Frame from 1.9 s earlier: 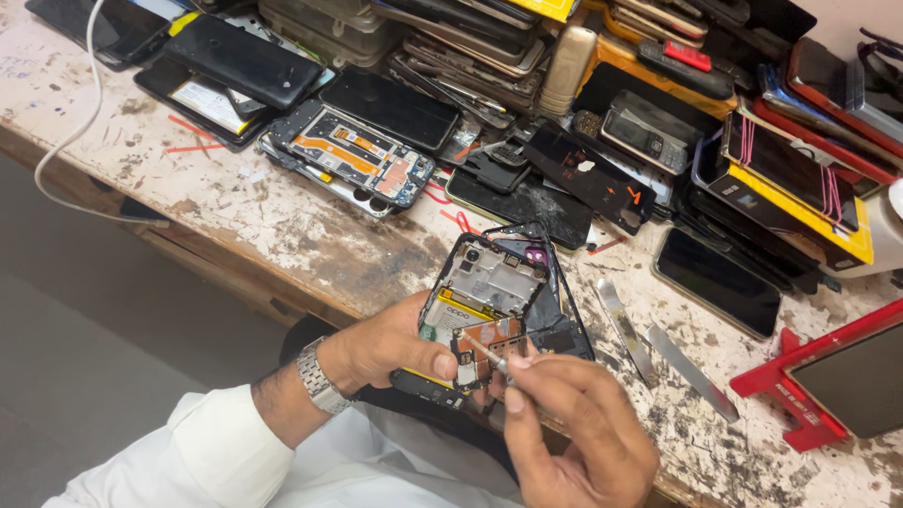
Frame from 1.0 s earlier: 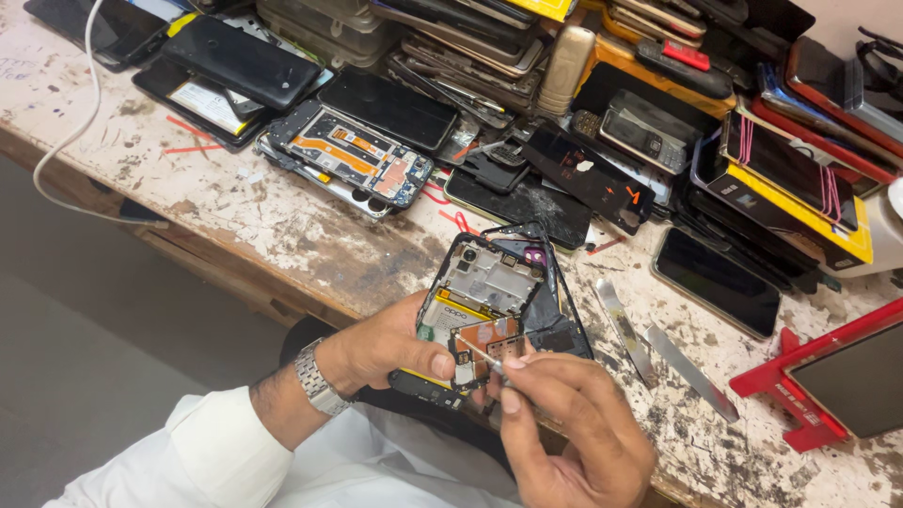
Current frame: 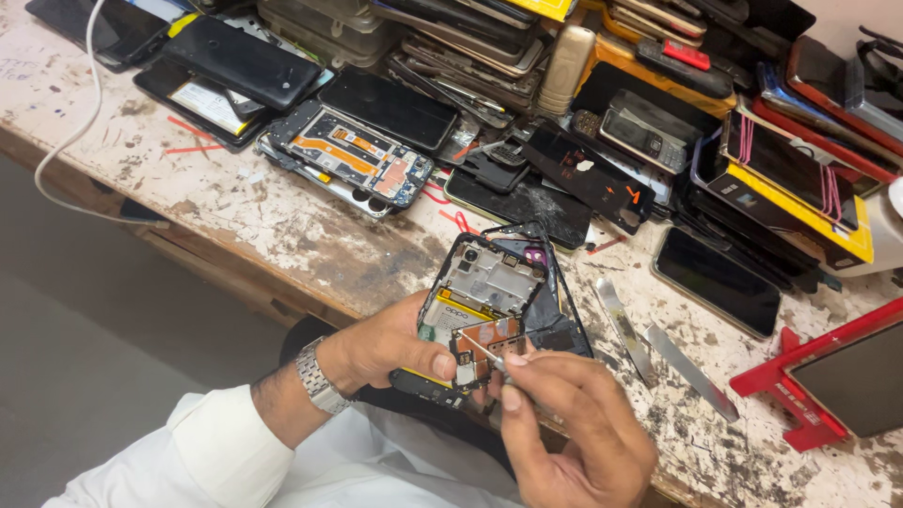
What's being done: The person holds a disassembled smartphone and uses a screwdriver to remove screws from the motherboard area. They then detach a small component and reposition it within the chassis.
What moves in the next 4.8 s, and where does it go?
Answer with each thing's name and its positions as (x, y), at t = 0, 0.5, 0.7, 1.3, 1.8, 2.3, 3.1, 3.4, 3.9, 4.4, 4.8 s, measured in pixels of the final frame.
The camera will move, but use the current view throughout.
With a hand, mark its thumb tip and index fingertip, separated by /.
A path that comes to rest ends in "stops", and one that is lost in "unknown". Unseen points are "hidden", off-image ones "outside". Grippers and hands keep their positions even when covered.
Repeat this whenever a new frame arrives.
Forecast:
opened smartphone chassis with battery: (467, 313) (466, 312) (467, 313) (479, 328) stops
motherboard with copper shielding: (487, 347) (487, 346) (490, 347) (503, 362) stops
silver precision screwdriver: (508, 370) (508, 371) (514, 375) (619, 422) (600, 382) (589, 392) (588, 388) stops
left hand: (449, 370)/(506, 333) (449, 369)/(505, 327) (450, 371)/(504, 324) (475, 405)/(523, 327) (469, 395)/(512, 334) (472, 406)/(517, 340) (472, 404)/(515, 340) stops
right hand: (511, 387)/(519, 362) (510, 385)/(519, 364) (519, 389)/(529, 365) (622, 437)/(613, 391) (575, 386)/(581, 356) (551, 379)/(559, 362) stops

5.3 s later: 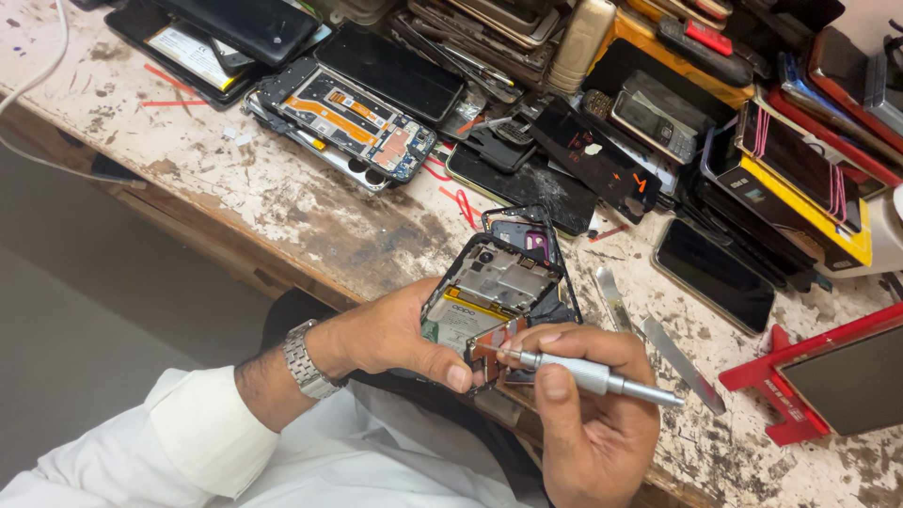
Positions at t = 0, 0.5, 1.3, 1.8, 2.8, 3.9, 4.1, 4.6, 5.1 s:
motherboard with copper shielding: (495, 350) (494, 347) (493, 346) (491, 346) (492, 345) (490, 345) (491, 342) (492, 345) (488, 331)
silver precision screwdriver: (583, 374) (582, 377) (578, 378) (576, 382) (576, 383) (573, 389) (573, 386) (577, 386) (684, 417)
left hand: (464, 382)/(505, 335) (463, 381)/(507, 336) (462, 382)/(503, 333) (463, 381)/(506, 330) (465, 378)/(506, 331) (462, 376)/(505, 328) (462, 377)/(506, 326) (463, 378)/(504, 331) (449, 354)/(512, 301)
right hand: (546, 365)/(554, 346) (544, 366)/(551, 350) (540, 366)/(550, 350) (539, 367)/(550, 350) (538, 370)/(551, 352) (537, 372)/(549, 357) (535, 373)/(549, 358) (541, 372)/(551, 362) (652, 405)/(678, 385)

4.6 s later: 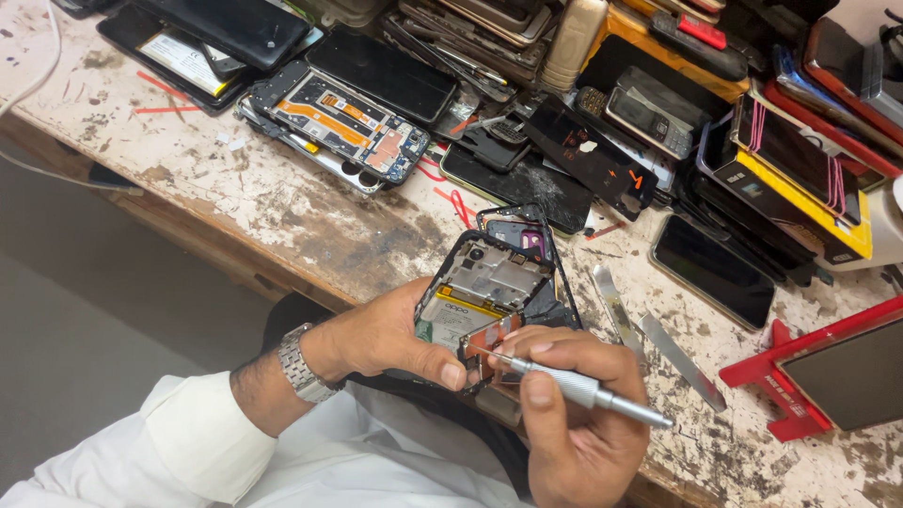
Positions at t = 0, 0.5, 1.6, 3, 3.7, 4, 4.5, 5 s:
opened smartphone chassis with battery: (467, 308) (463, 300) (476, 343) (476, 394) (476, 416) (454, 468) (460, 469) (470, 479)
motherboard with copper shielding: (488, 346) (484, 331) (506, 374) (534, 356) (535, 381) (511, 431) (516, 433) (518, 449)
silver precision screwdriver: (573, 385) (685, 414) (639, 379) stops
left hand: (460, 379)/(501, 331) (444, 356)/(508, 301) (478, 395)/(517, 347) (507, 436)/(541, 388) (509, 409)/(537, 367) (493, 451)/(515, 414) (482, 417)/(511, 420) (488, 433)/(499, 434)
right hand: (537, 372)/(548, 361) (653, 403)/(678, 382) (514, 401)/(516, 374) (558, 363)/(559, 330) (549, 387)/(567, 346) (521, 434)/(536, 394) (531, 438)/(545, 405) (531, 449)/(550, 429)

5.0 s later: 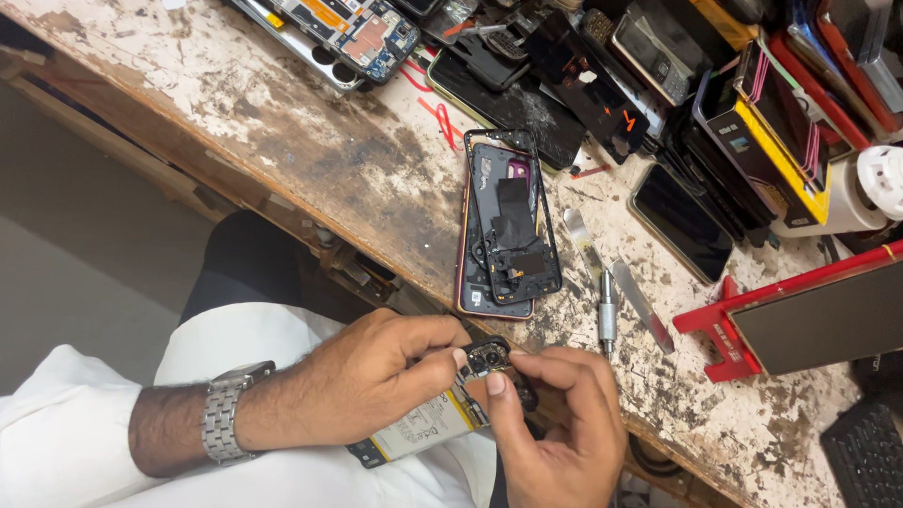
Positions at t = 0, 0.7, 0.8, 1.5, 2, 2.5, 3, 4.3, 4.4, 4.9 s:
motherboard with copper shielding: (484, 378) (488, 397) (489, 396) (488, 401) (491, 399) (492, 396) (486, 394) stops
right hand: (496, 379)/(517, 361) (503, 377)/(525, 380) (503, 381)/(524, 380) (508, 393)/(512, 356) (528, 389)/(508, 359) (524, 382)/(507, 362) (514, 371)/(513, 358) (517, 364)/(505, 349) (517, 359)/(508, 348) (507, 324)/(509, 328)

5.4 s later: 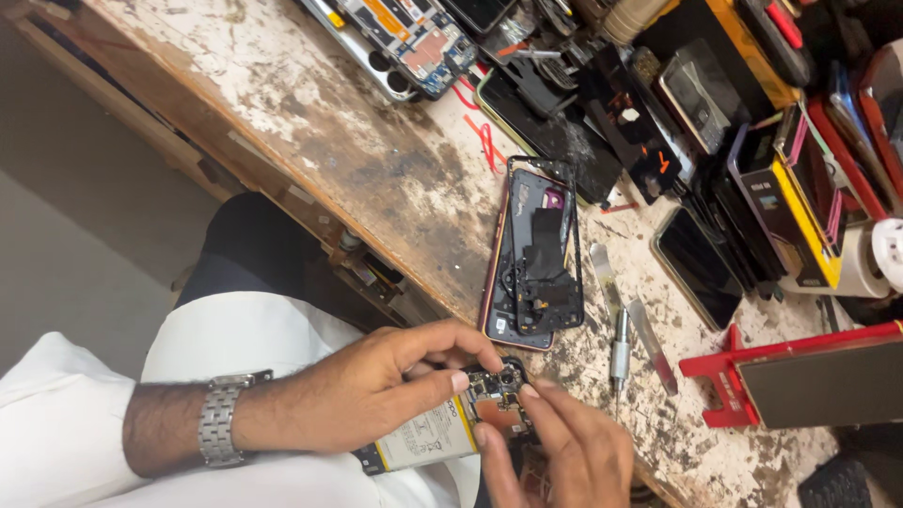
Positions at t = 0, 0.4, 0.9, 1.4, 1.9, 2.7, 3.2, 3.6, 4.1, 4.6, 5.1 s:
opened smartphone chassis with battery: (444, 423) (447, 430) (447, 424) (448, 416) (443, 419) (450, 424) (449, 422) (448, 426) (442, 428) (432, 412) (438, 402)
motherboard with copper shielding: (498, 401) (494, 405) (494, 395) (496, 398) (496, 399) (503, 408) (499, 405) (501, 415) (495, 417) (481, 397) (490, 382)
silver precision screwdriver: (619, 358) (619, 358) (619, 358) (619, 358) (639, 349) (592, 360) (585, 358) (583, 359) (580, 361) (673, 370) (626, 326)
left hand: (458, 384)/(491, 371) (462, 396)/(493, 379) (465, 381)/(498, 363) (459, 375)/(494, 359) (455, 376)/(490, 359) (460, 381)/(497, 365) (458, 378)/(492, 357) (471, 384)/(498, 366) (477, 378)/(477, 391) (463, 361)/(459, 372) (468, 346)/(475, 362)
right hand: (488, 424)/(527, 399) (483, 424)/(512, 415) (480, 417)/(519, 387) (544, 401)/(577, 375) (629, 367)/(661, 337) (594, 369)/(615, 341) (593, 367)/(608, 336) (593, 370)/(602, 334) (594, 372)/(603, 331) (672, 364)/(714, 338) (619, 347)/(651, 329)

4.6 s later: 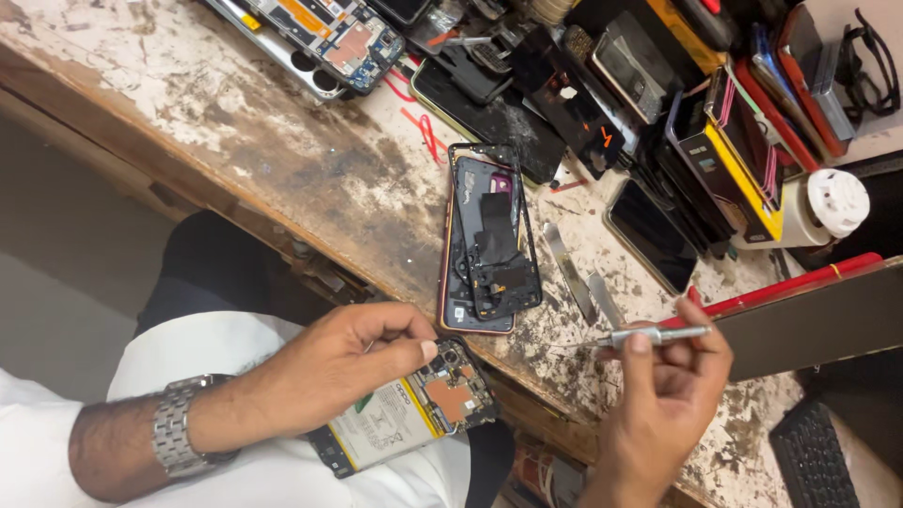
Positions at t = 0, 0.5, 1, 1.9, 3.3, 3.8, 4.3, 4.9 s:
motherboard with copper shielding: (451, 388) (458, 372) (444, 360) (444, 362) (454, 376) stops
silver precision screwdriver: (635, 337) (587, 300) (561, 313) stops
left hand: (429, 355)/(428, 367) (432, 339)/(443, 354) (414, 332)/(427, 340) (416, 338)/(426, 346) (411, 359)/(435, 349) (414, 350)/(440, 344) (413, 361)/(454, 342) (409, 384)/(457, 347)
right hand: (634, 332)/(671, 302) (584, 322)/(611, 300) (450, 397)/(489, 357) (468, 392)/(492, 361) (485, 381)/(498, 377) (446, 385)/(476, 340) (461, 384)/(475, 330) (478, 380)/(478, 334)

